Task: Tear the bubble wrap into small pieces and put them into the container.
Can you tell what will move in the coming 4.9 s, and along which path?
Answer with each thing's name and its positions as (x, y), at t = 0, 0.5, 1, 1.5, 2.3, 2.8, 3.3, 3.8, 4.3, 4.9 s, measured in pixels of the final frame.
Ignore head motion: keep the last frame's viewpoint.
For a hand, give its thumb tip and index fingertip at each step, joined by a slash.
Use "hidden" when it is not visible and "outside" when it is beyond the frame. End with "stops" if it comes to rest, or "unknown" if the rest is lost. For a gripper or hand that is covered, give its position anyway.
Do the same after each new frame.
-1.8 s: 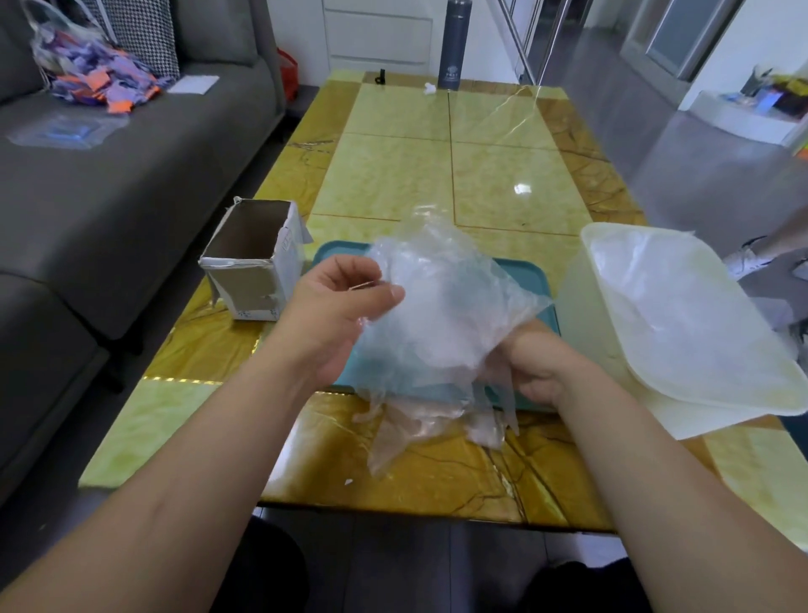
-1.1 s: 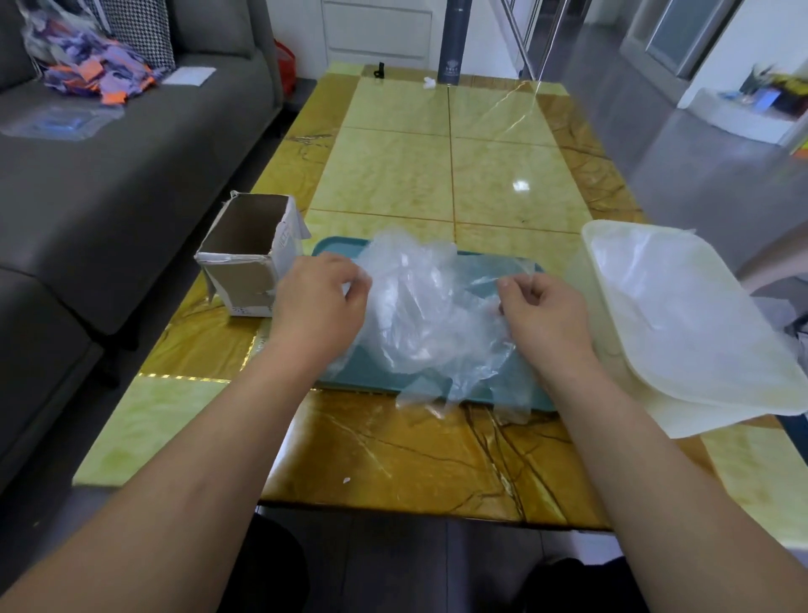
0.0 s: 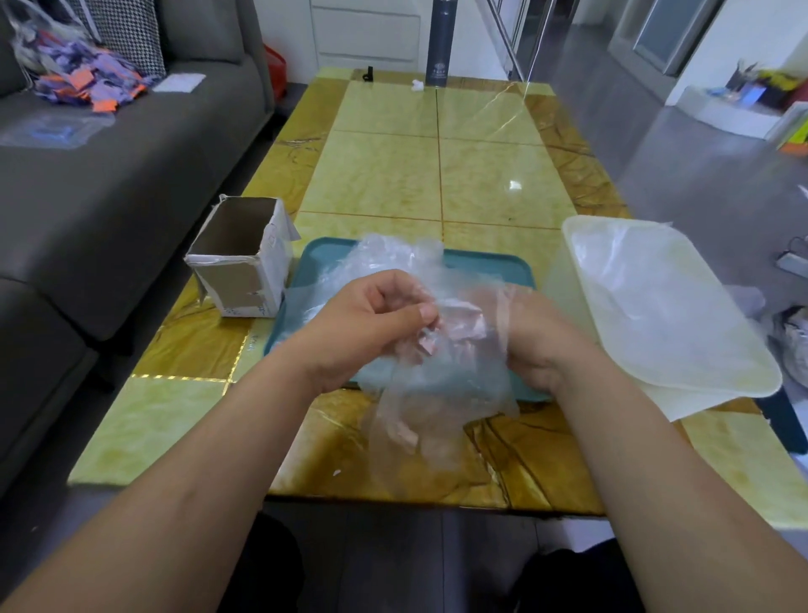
clear plastic glove: (444, 386) (422, 386) (446, 379) (434, 364) (416, 328) (496, 274) (656, 287) (669, 308) (639, 325) hidden
left hand: (431, 316)/(425, 310) (413, 306)/(406, 309) (427, 330)/(434, 292) (417, 311)/(414, 335) (391, 295)/(401, 308) (462, 257)/(462, 277) (625, 257)/(606, 273) (639, 283)/(627, 240) (629, 341)/(611, 330) (433, 315)/(427, 312)
right hand: (441, 319)/(443, 307) (450, 281)/(428, 307) (457, 309)/(444, 319) (470, 291)/(466, 291) (464, 304)/(462, 325) (558, 228)/(552, 239) (707, 264)/(709, 281) (678, 251)/(664, 232) (612, 351)/(609, 324) (512, 266)/(500, 266)

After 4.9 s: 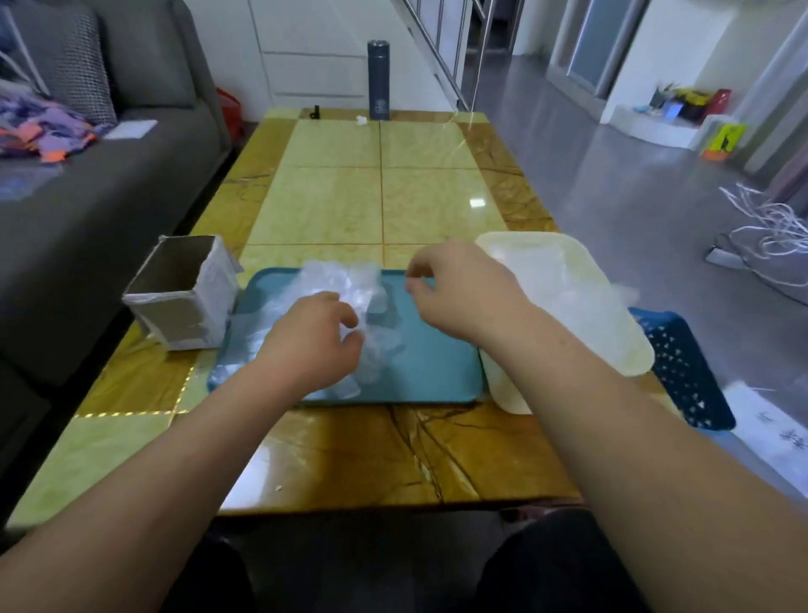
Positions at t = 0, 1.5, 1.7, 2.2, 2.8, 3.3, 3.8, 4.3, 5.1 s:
clear plastic glove: hidden (357, 369) (382, 366) (388, 367) (389, 354) (360, 410) (351, 411) (345, 400) (350, 383)
left hand: (359, 330)/(356, 328) (329, 340)/(326, 346) (319, 351)/(322, 340) (283, 338)/(254, 329) (290, 318)/(278, 321) (297, 392)/(312, 367) (325, 348)/(317, 295) (323, 345)/(313, 311) (320, 350)/(326, 357)
right hand: (416, 280)/(409, 282) (348, 330)/(355, 332) (394, 321)/(392, 336) (397, 312)/(397, 327) (405, 313)/(404, 326) (363, 334)/(363, 335) (342, 378)/(346, 366) (349, 322)/(332, 351) (373, 335)/(368, 347)

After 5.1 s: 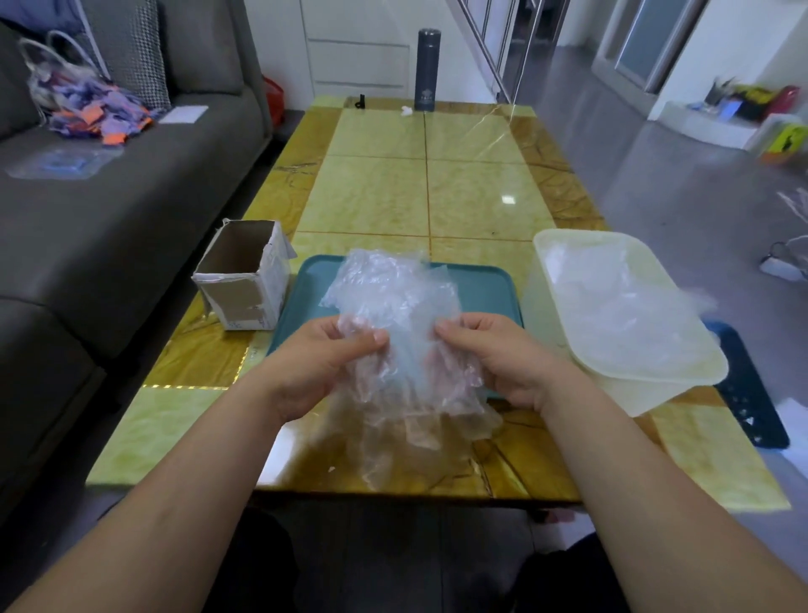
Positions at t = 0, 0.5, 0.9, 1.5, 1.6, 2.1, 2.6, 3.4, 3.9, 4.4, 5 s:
clear plastic glove: (410, 373) (514, 279) (618, 304) (616, 315) (608, 325) (607, 344) hidden hidden hidden hidden hidden
clear plastic glove: hidden hidden hidden hidden hidden hidden hidden (411, 267) (411, 309) (393, 288) (427, 409)
left hand: (384, 338)/(386, 345) (492, 256)/(503, 254) (599, 263)/(576, 264) (608, 301)/(592, 287) (606, 313)/(593, 305) (600, 325)/(588, 332) (402, 343)/(402, 316) (383, 269)/(393, 277) (418, 301)/(408, 297) (363, 297)/(371, 285) (421, 368)/(426, 333)
right hand: (435, 327)/(429, 338) (556, 241)/(558, 246) (673, 270)/(648, 244) (614, 304)/(606, 274) (602, 307)/(598, 273) (588, 313)/(584, 298) (452, 275)/(437, 278) (412, 304)/(436, 286) (432, 303)/(426, 315) (426, 304)/(421, 328) (412, 367)/(407, 357)

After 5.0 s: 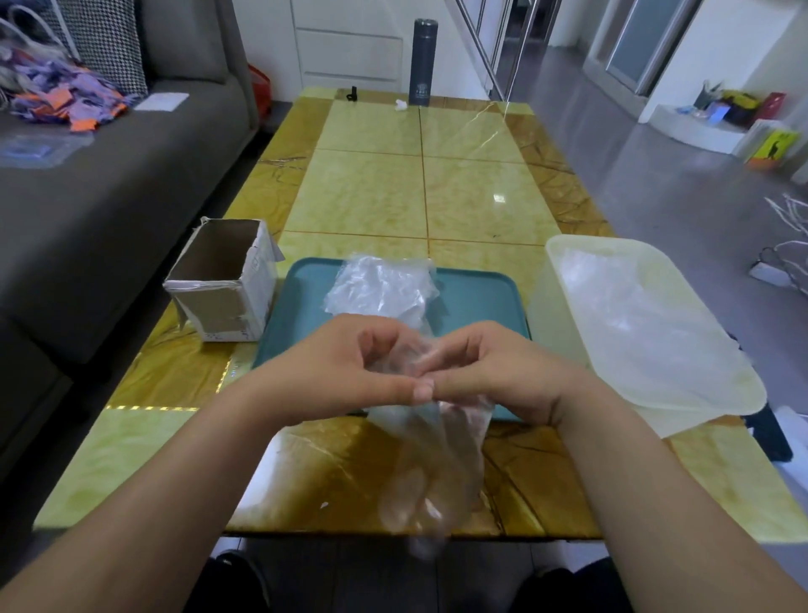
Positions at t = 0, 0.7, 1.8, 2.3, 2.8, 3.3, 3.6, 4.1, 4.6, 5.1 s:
clear plastic glove: (436, 442) (442, 378) (455, 360) (458, 366) (443, 359) (436, 356) (442, 348) (451, 339) (441, 324) (501, 324)
left hand: (429, 395)/(433, 353) (360, 323)/(356, 328) (364, 264)/(346, 275) (415, 303)/(413, 294) (415, 317)/(401, 316) (398, 317)/(388, 300) (393, 311)/(391, 312) (390, 322)/(386, 338) (317, 281)/(319, 292) (464, 291)/(457, 300)
right hand: (418, 393)/(411, 380) (451, 333)/(448, 346) (486, 305)/(483, 305) (459, 297)/(457, 304) (498, 253)/(416, 311) (446, 320)/(436, 327) (453, 318)/(446, 322) (462, 307)/(451, 312) (473, 289)/(463, 296) (527, 237)/(509, 262)

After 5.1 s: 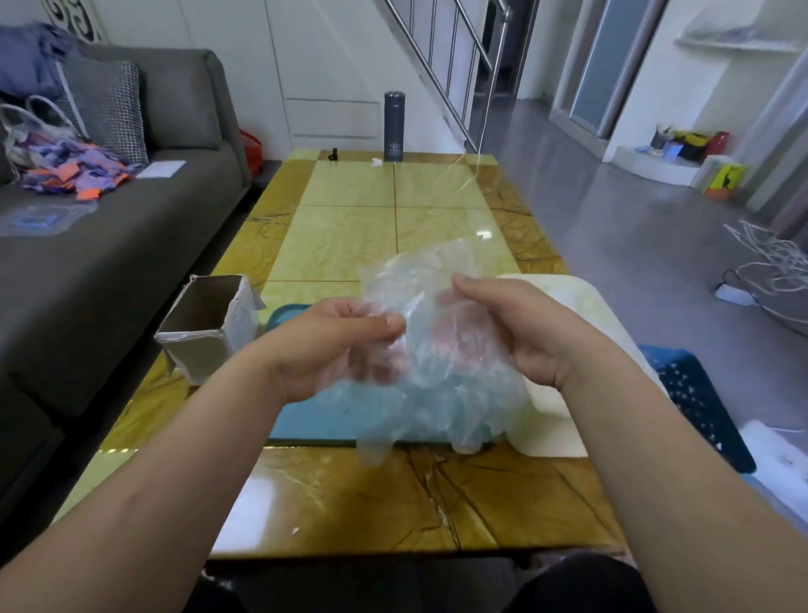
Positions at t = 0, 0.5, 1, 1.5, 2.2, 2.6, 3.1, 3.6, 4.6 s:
clear plastic glove: (436, 354) (577, 328) (583, 368) (575, 371) (560, 361) hidden hidden hidden hidden
clear plastic glove: hidden hidden hidden hidden hidden hidden (329, 330) (357, 347) (373, 353)
left hand: (403, 328)/(398, 336) (559, 288)/(533, 309) (521, 318)/(515, 324) (563, 367)/(532, 368) (547, 365)/(537, 362) (464, 340)/(471, 339) (343, 385)/(340, 369) (337, 342)/(342, 327) (345, 368)/(341, 368)
right hand: (452, 282)/(440, 303) (618, 308)/(616, 317) (578, 316)/(571, 306) (547, 315)/(535, 331) (548, 389)/(564, 390) (546, 328)/(547, 334) (371, 370)/(370, 384) (356, 363)/(365, 310) (354, 385)/(358, 351)

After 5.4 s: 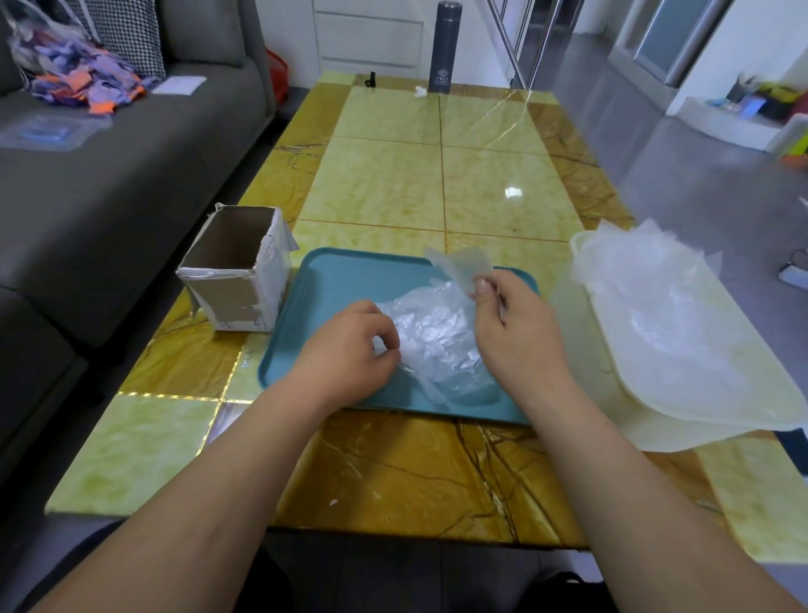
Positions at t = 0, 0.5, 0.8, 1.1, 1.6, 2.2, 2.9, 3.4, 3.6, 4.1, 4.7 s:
clear plastic glove: (457, 310) (459, 309) (477, 273) (478, 294) (513, 304) (703, 303) (657, 360) hidden hidden hidden hidden
clear plastic glove: hidden hidden (417, 335) (417, 335) (417, 335) (417, 335) (417, 335) (417, 335) (417, 335) (418, 339) (450, 358)
left hand: (395, 349)/(396, 352) (424, 324)/(425, 329) (441, 213)/(455, 217) (484, 202)/(490, 207) (510, 269)/(493, 269) (677, 267)/(643, 283) (652, 362)/(627, 345) (416, 303)/(407, 295) (386, 343)/(354, 335) (380, 320)/(380, 300) (388, 332)/(377, 330)
right hand: (486, 284)/(474, 298) (488, 283)/(478, 310) (489, 222)/(465, 223) (515, 198)/(451, 247) (572, 230)/(544, 233) (780, 273)/outside (653, 338)/(631, 299) (581, 249)/(565, 252) (458, 307)/(441, 303) (401, 312)/(413, 281) (448, 327)/(455, 317)

